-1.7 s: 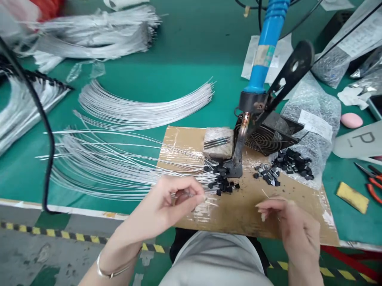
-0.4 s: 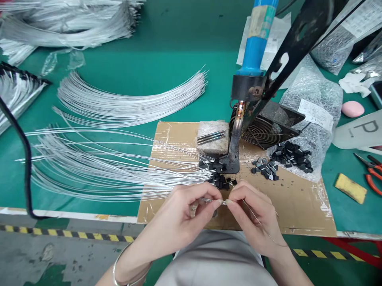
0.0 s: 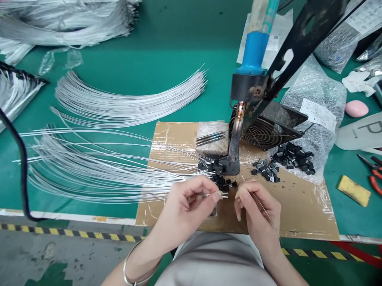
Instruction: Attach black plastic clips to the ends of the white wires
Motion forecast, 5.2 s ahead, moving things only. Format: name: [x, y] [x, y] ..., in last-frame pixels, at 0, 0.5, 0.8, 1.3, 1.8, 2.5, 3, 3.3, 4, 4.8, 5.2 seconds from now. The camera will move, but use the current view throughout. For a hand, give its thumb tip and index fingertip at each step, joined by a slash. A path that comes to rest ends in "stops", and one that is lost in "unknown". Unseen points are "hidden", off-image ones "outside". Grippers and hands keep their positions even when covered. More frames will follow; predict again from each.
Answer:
thin silver solder wire: [261, 207] [257, 205] [258, 206] [257, 202] [257, 201] [255, 204] [256, 206] [255, 205] [257, 201] [256, 208] [309, 212]
left hand: [219, 192]/[218, 201] [220, 187]/[219, 196] [219, 188]/[217, 198] [220, 189]/[217, 201] [220, 187]/[217, 198] [219, 184]/[219, 194] [218, 183]/[218, 191] [217, 187]/[219, 196] [219, 187]/[220, 197] [218, 186]/[220, 193] [217, 184]/[219, 187]
right hand: [239, 189]/[235, 203] [228, 190]/[223, 188] [227, 190]/[223, 191] [228, 190]/[225, 197] [230, 188]/[225, 192] [229, 185]/[223, 191] [227, 189]/[223, 189] [228, 188]/[224, 190] [229, 188]/[226, 194] [227, 187]/[222, 189] [299, 186]/[276, 179]

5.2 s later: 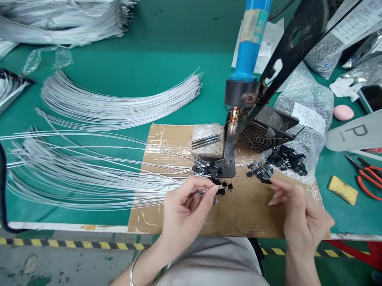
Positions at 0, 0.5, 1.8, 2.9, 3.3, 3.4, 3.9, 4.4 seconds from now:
pair of white wires: [112, 176] [107, 176] [110, 175] [112, 163] [114, 158] [114, 158] [113, 160] [111, 160]
thin silver solder wire: [301, 213] [302, 224] [262, 210] [256, 208] [257, 200] stops
small black plastic clip: [267, 181] [268, 181] [221, 188] [226, 174] [226, 168] stops
left hand: [213, 187]/[214, 191] [211, 187]/[214, 193] [213, 187]/[216, 195] [216, 173]/[218, 181] [217, 166]/[220, 173] stops
right hand: [292, 188]/[271, 181] [276, 187]/[275, 187] [226, 187]/[221, 184] [239, 185]/[241, 197] [237, 180]/[242, 192] stops

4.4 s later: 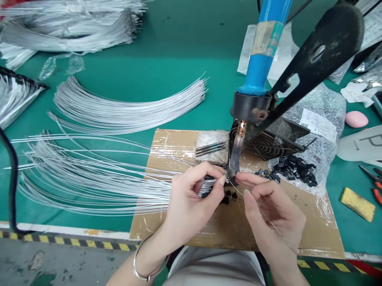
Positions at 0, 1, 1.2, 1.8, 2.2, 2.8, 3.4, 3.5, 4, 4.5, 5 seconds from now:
thin silver solder wire: [267, 217] [264, 218] [264, 218] [264, 221] [263, 220] [263, 220] [263, 222] stops
right hand: [245, 192]/[249, 207] [245, 192]/[246, 206] [244, 193]/[246, 206] [242, 193]/[244, 206] [242, 194]/[245, 207] [241, 194]/[244, 205] [240, 193]/[242, 204] [240, 193]/[242, 204] [240, 195]/[242, 204] [239, 194]/[242, 203] [239, 193]/[241, 201]

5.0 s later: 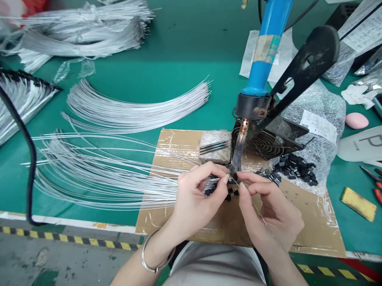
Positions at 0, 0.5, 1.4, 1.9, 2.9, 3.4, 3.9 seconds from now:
small black plastic clip: [233, 177] [233, 177] [233, 177] [232, 178] [232, 179] [232, 180] [224, 179]
left hand: [225, 177]/[228, 185] [224, 177]/[228, 185] [224, 177]/[228, 185] [224, 178]/[227, 186] [223, 178]/[228, 186] [224, 177]/[228, 186] [216, 182]/[221, 190]
right hand: [241, 189]/[243, 196] [241, 190]/[243, 198] [240, 188]/[241, 195] [240, 188]/[240, 194] [240, 185]/[239, 192] [240, 184]/[238, 191] [267, 184]/[267, 184]

